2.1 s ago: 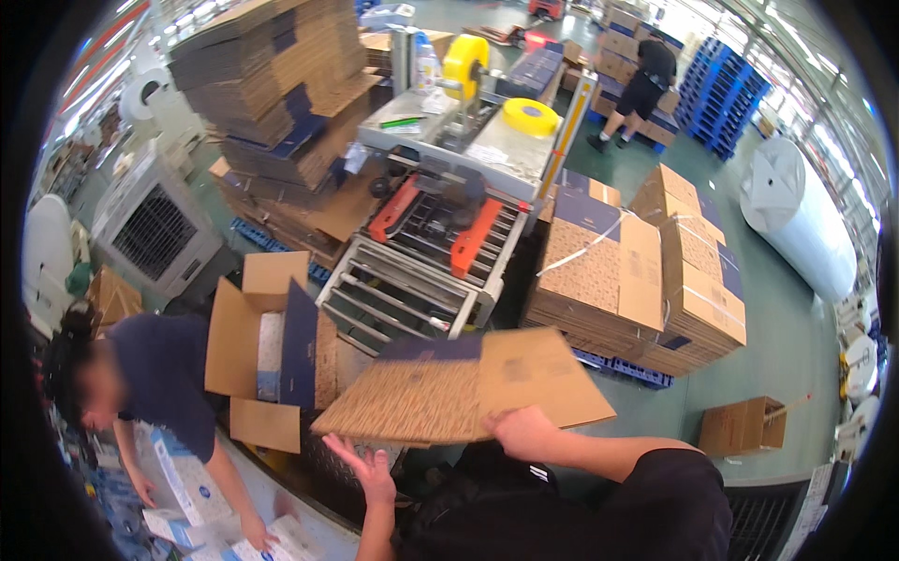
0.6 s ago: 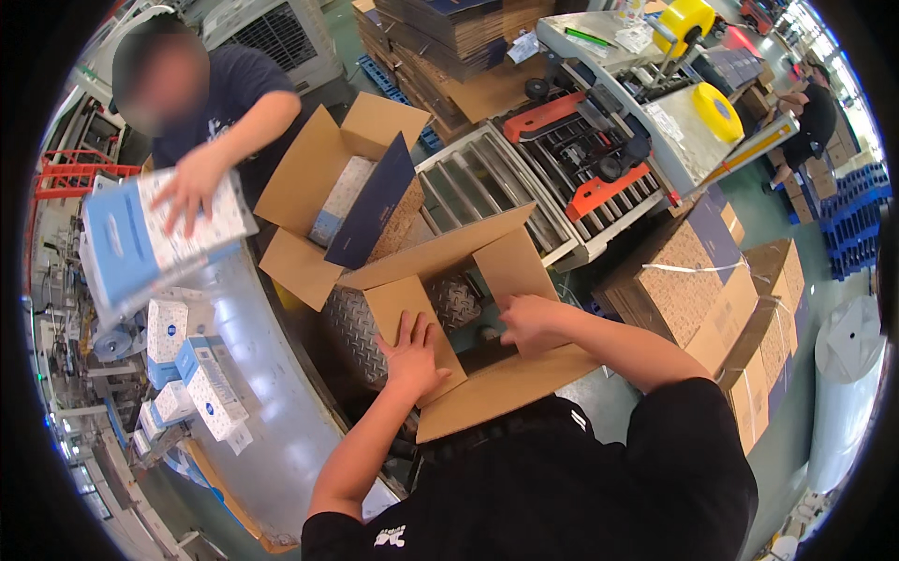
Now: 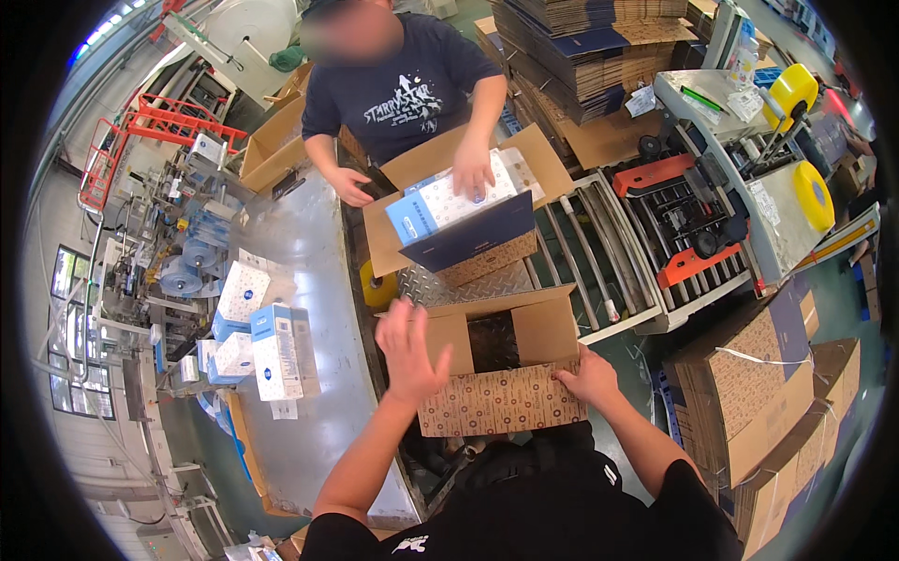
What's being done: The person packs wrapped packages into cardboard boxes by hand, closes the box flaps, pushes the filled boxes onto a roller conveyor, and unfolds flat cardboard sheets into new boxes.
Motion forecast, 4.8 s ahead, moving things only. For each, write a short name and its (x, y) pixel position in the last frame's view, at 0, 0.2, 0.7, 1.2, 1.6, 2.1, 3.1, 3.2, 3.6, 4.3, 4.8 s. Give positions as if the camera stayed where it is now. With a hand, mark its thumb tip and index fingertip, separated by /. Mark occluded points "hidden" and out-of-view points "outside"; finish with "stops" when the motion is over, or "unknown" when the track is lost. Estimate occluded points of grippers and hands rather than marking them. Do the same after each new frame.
brown and navy patterned cardboard box: (499, 362) (501, 360) (427, 363) (560, 294) (491, 313) (499, 317) (418, 354) stops
blue and white tissue pack: (277, 352) (277, 352) (277, 352) (277, 352) (277, 352) (277, 352) (277, 352) (277, 352) (309, 363) (398, 281) (380, 315)
blue and white tissue pack: (236, 356) (236, 356) (236, 356) (236, 356) (236, 356) (236, 356) (236, 356) (236, 356) (221, 357) (186, 364) (250, 385)
left hand: (448, 348)/(418, 308) (445, 365)/(422, 325) (352, 365)/(338, 357) (441, 369)/(438, 356) (458, 364)/(435, 332) (474, 379)/(435, 356) (293, 437)/(281, 440) (277, 441)/(265, 445) (293, 383)/(269, 370) (248, 369)/(255, 351) (342, 391)/(340, 361)
right hand: (558, 376)/(580, 346) (555, 366)/(575, 338) (546, 342)/(547, 344) (543, 379)/(548, 369) (552, 310)/(556, 284) (578, 316)/(578, 298) (441, 333)/(433, 308) (381, 351)/(372, 337) (323, 363)/(342, 350) (484, 295)/(489, 249) (436, 365)/(441, 318)

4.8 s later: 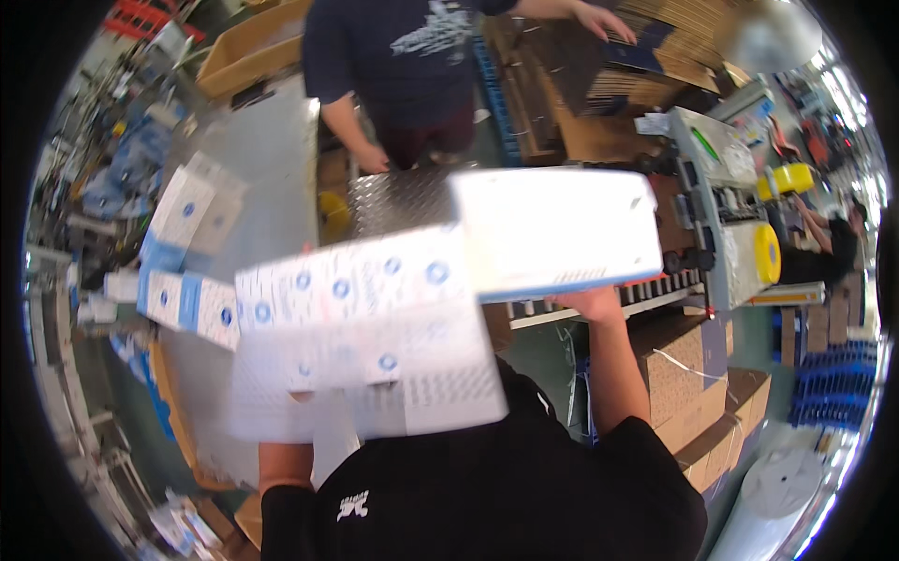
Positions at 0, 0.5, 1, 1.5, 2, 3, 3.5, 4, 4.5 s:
blue and white tissue pack: (555, 231) (540, 276) (454, 307) (458, 300) hidden hidden hidden hidden hidden
blue and white tissue pack: (365, 337) (409, 333) (424, 338) (424, 338) hidden hidden hidden hidden hidden
blue and white tissue pack: (208, 309) (208, 309) (233, 313) (283, 308) (425, 303) (467, 371) stops
blue and white tissue pack: hidden (175, 295) (175, 295) (175, 295) (175, 295) (175, 295) (267, 322) (296, 328) (300, 327)
left hand: (371, 329)/(367, 286) (412, 351)/(412, 342) (295, 315)/(277, 304) (315, 344)/(306, 333) (465, 319)/(465, 292) (365, 415)/(344, 403) (366, 547)/(356, 549) (463, 520)/(468, 520) (363, 555)/(365, 555)
right hand: (550, 300)/(565, 249) (567, 307)/(587, 225) (485, 312)/(481, 288) (324, 323)/(325, 288) (508, 304)/(514, 256) (457, 330)/(456, 330) (352, 287)/(323, 239) (376, 308)/(347, 265) (355, 310)/(333, 278)

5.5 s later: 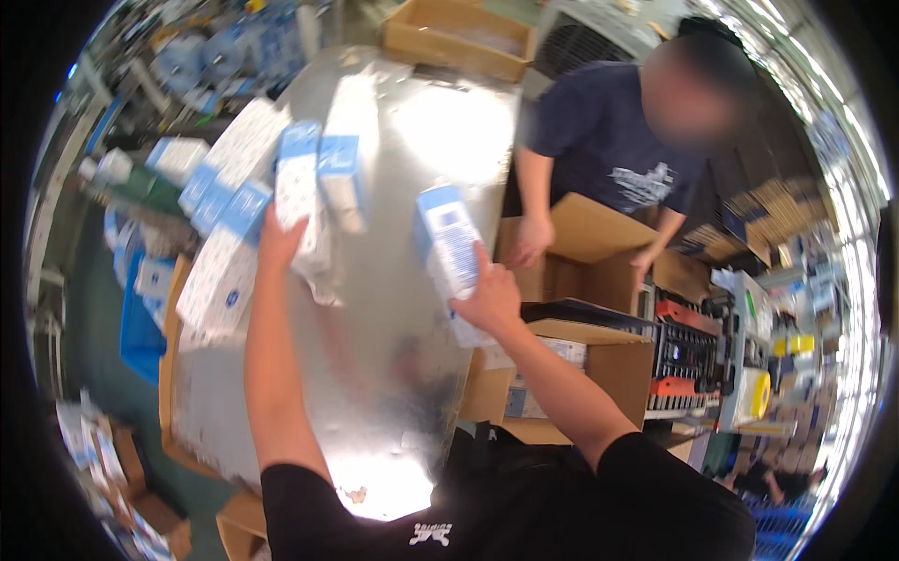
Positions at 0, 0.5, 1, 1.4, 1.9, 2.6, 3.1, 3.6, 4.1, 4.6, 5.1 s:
brown and navy patterned cardboard box: (569, 379) (569, 379) (569, 379) (569, 379) (569, 379) (568, 374) (543, 364) (576, 380) (578, 374) (572, 354) (566, 330)
blue and white tissue pack: (452, 257) (444, 241) (435, 268) (423, 321) (566, 352) (612, 340) (583, 330) (587, 340) (587, 340) hidden hidden
blue and white tissue pack: (298, 189) (370, 250) (356, 301) (378, 354) (439, 411) (553, 371) (553, 371) (553, 371) (553, 371) hidden hidden
blue and white tissue pack: (228, 264) (228, 264) (273, 270) (323, 352) (326, 469) (537, 404) (537, 404) (537, 404) (537, 404) hidden hidden
left hand: (297, 224)/(262, 198) (392, 326)/(372, 274) (280, 334)/(252, 292) (332, 364)/(324, 351) (499, 494)/(473, 463) (625, 416)/(608, 392) (577, 334)/(579, 318) (565, 353)/(564, 337) (608, 395)/(602, 373) (608, 371)/(620, 334) (569, 336)/(545, 318)
right hand: (453, 301)/(478, 242) (434, 305)/(462, 247) (429, 318)/(462, 261) (427, 340)/(418, 310) (630, 415)/(614, 338) (640, 333)/(629, 321) (644, 377)/(646, 374) (607, 399)/(618, 366) (623, 441)/(611, 407) (621, 373)/(647, 364) (635, 305)/(644, 295)

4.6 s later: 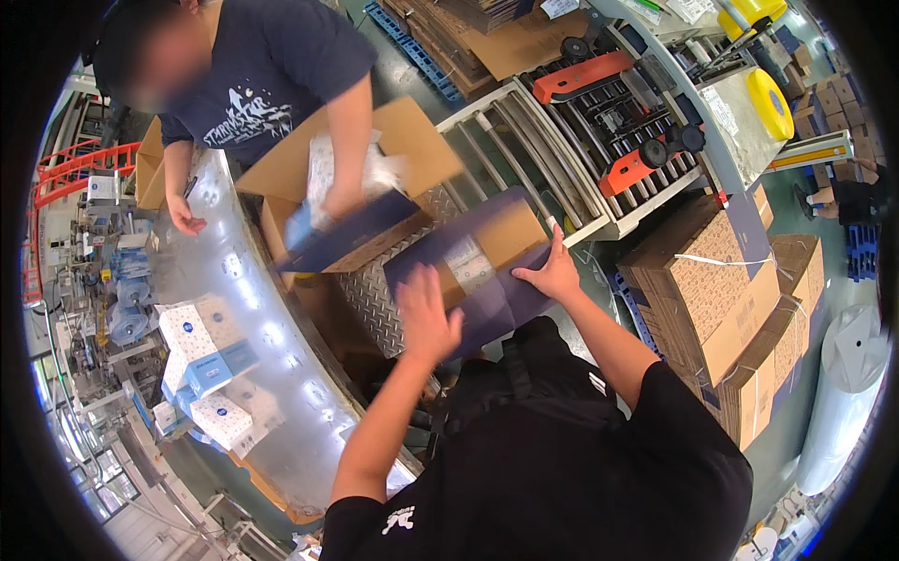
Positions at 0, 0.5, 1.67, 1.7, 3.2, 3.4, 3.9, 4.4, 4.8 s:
brown and navy patterned cardboard box: (471, 273) (455, 251) (543, 70) (543, 70) hidden hidden hidden hidden hidden
brown and navy patterned cardboard box: (723, 273) (723, 273) (723, 273) (723, 255) (428, 384) (418, 433) (531, 385) (517, 373) (451, 337)
left hand: (455, 313)/(429, 272) (421, 287)/(385, 295) (443, 290)/(434, 267) (439, 299)/(430, 276) (331, 353)/(306, 331) (360, 389)/(338, 360) (518, 380)/(516, 335) (487, 362)/(463, 322) (359, 353)/(338, 338)
right hand: (513, 271)/(558, 221) (459, 194)/(465, 169) (684, 302)/(689, 315) (686, 311)/(687, 324) (466, 374)/(469, 329) (547, 383)/(550, 364) (574, 371)/(571, 321) (593, 338)/(600, 297) (550, 285)/(548, 286)

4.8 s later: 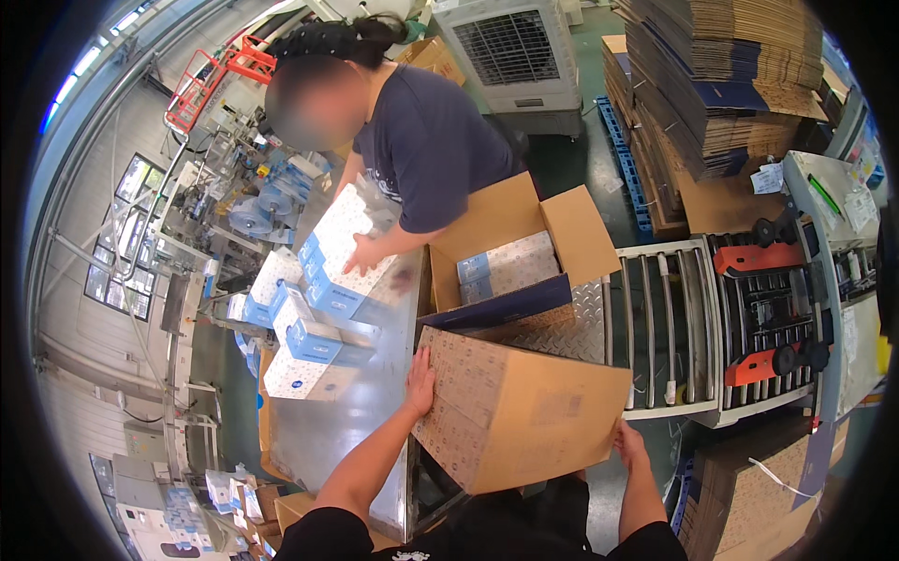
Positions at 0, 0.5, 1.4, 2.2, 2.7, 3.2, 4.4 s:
brown and navy patterned cardboard box: (517, 407) (557, 406) (461, 402) (296, 388) stops
blue and white tissue pack: (302, 358) (302, 358) (302, 358) (329, 349) (354, 354) (424, 312) (534, 433)
blue and white tissue pack: hidden (278, 317) (278, 317) (289, 313) (280, 362) (190, 382) hidden
left hand: (433, 372)/(426, 351) (515, 400)/(495, 365) (385, 402)/(368, 383) (362, 318)/(332, 299) (363, 389)/(360, 377) (317, 426)/(324, 394) (508, 455)/(533, 431)
right hand: (617, 425)/(615, 425) (503, 460)/(509, 420) (560, 411)/(577, 386) (392, 352)/(386, 323) (397, 365)/(408, 343) (482, 403)/(491, 353) (578, 427)/(576, 405)

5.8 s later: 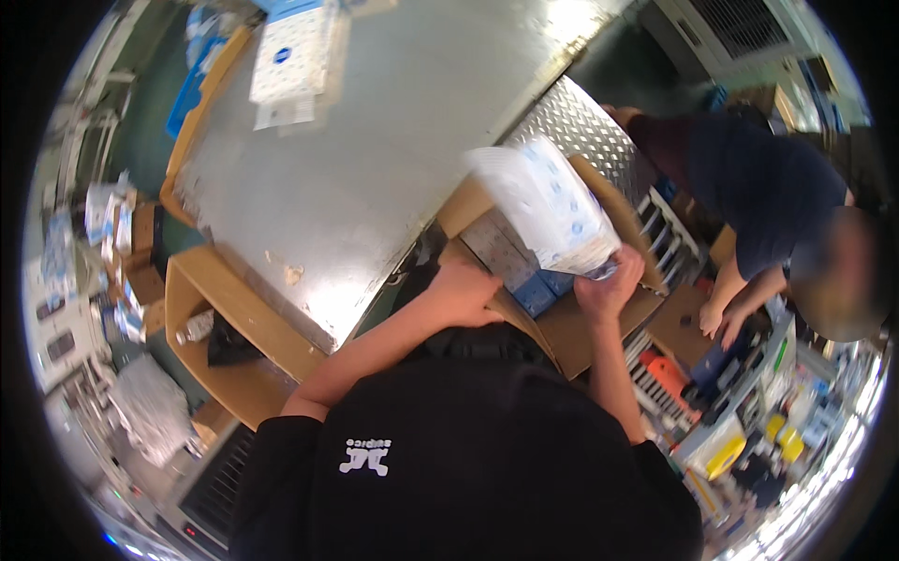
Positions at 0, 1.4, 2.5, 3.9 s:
brown and navy patterned cardboard box: (555, 266) (610, 256) (560, 249) (424, 174)
blue and white tissue pack: (551, 208) hidden (542, 242) (542, 242)
blue and white tissue pack: (291, 53) (291, 53) (291, 53) (236, 117)
blue and white tissue pack: hidden outside outside (250, 78)
left hand: (497, 320)/(500, 287) (359, 340)/(352, 327) (497, 253)/(497, 200) (285, 134)/(259, 131)
right hand: (582, 262)/(618, 235) (592, 260)/(586, 253) (600, 298)/(591, 278) (309, 23)/(298, 8)

